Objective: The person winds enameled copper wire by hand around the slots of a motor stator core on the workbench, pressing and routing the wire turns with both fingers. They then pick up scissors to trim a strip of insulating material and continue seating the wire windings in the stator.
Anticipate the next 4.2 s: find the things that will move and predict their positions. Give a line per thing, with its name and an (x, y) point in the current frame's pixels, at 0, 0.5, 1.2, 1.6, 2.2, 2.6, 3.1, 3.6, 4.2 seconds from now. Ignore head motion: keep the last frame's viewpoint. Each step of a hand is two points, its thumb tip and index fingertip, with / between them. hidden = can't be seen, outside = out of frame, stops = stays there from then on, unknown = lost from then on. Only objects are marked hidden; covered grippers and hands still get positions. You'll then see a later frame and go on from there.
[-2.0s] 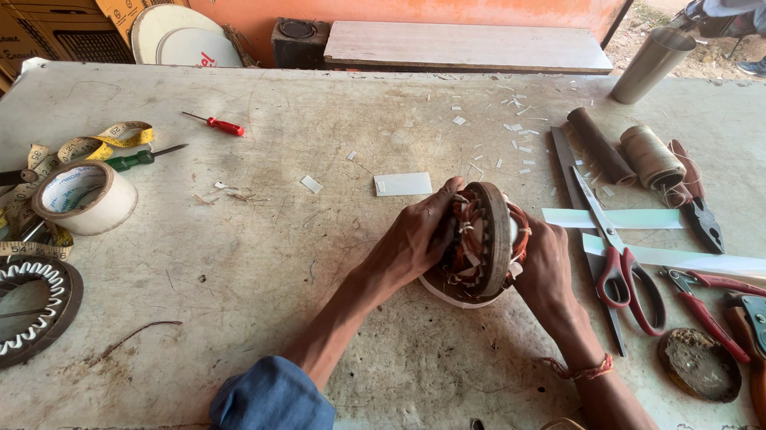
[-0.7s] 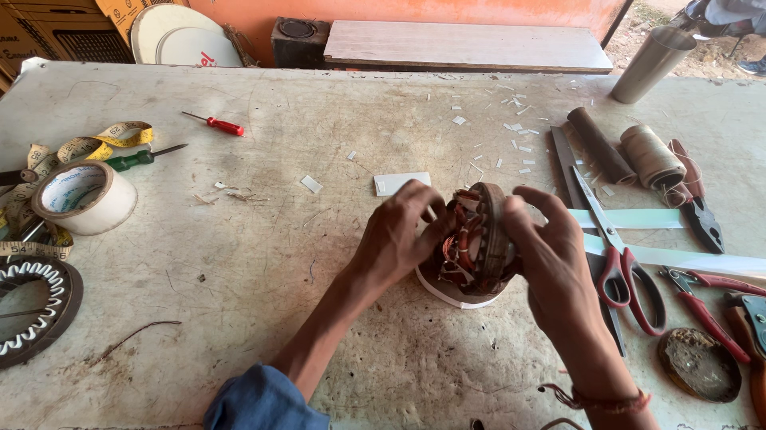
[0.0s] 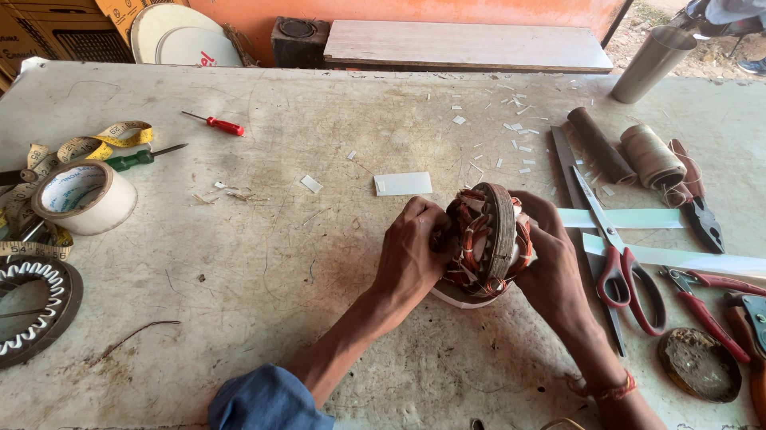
left hand: (453, 236)/(447, 220) (460, 239)/(465, 216) (446, 233)/(458, 213) (446, 228)/(452, 224) (449, 236)/(452, 222) (467, 236)/(472, 219) (442, 235)/(450, 219) (432, 223)/(445, 229) (433, 224)/(439, 231)
right hand: (489, 258)/(493, 215) (494, 251)/(491, 228) (490, 252)/(489, 234) (486, 244)/(480, 221) (495, 241)/(500, 246) (490, 239)/(478, 222) (485, 236)/(478, 227) (491, 245)/(480, 225) (495, 246)/(492, 238)

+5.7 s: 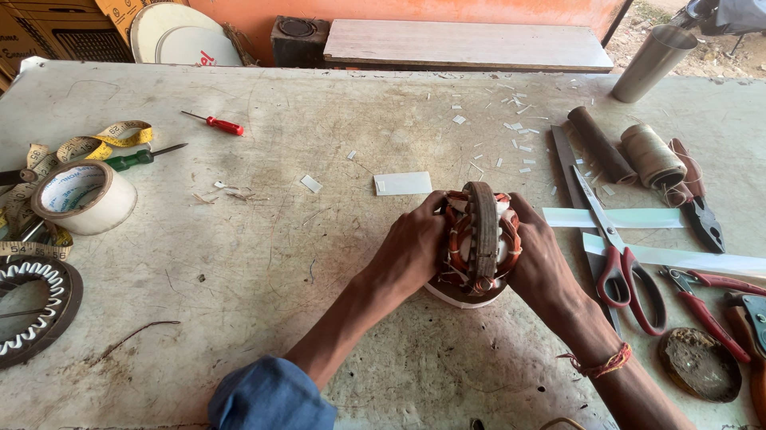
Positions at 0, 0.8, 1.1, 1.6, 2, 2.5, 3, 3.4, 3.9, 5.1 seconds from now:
motor stator with copper windings: (481, 236) (481, 237) (483, 237) (485, 238) (484, 237) (484, 238) (485, 239) (499, 245) (493, 240) (490, 240)
left hand: (432, 233)/(445, 226) (437, 232)/(443, 229) (440, 226)/(442, 235) (447, 231)/(439, 241) (439, 226)/(432, 246) (449, 232)/(445, 233) (449, 246)/(460, 206) (458, 236)/(475, 195) (454, 238)/(468, 198) (456, 236)/(466, 194)
right hand: (483, 234)/(479, 238) (482, 243)/(487, 232) (492, 240)/(483, 226) (491, 244)/(484, 226) (478, 251)/(481, 214) (496, 235)/(487, 207) (485, 256)/(488, 232) (495, 259)/(507, 223) (495, 271)/(498, 227) (495, 274)/(493, 236)

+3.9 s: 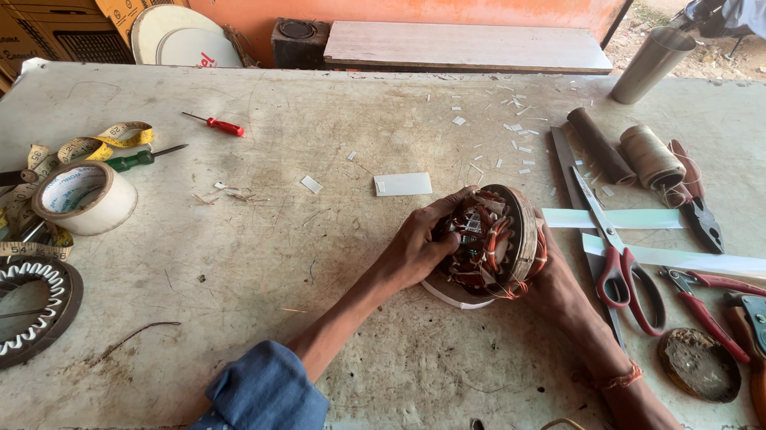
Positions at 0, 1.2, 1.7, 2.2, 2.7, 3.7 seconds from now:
right hand: (495, 272)/(498, 227) (495, 275)/(494, 237) (501, 249)/(495, 235) (484, 264)/(496, 215) (485, 272)/(514, 212) (487, 255)/(485, 231)

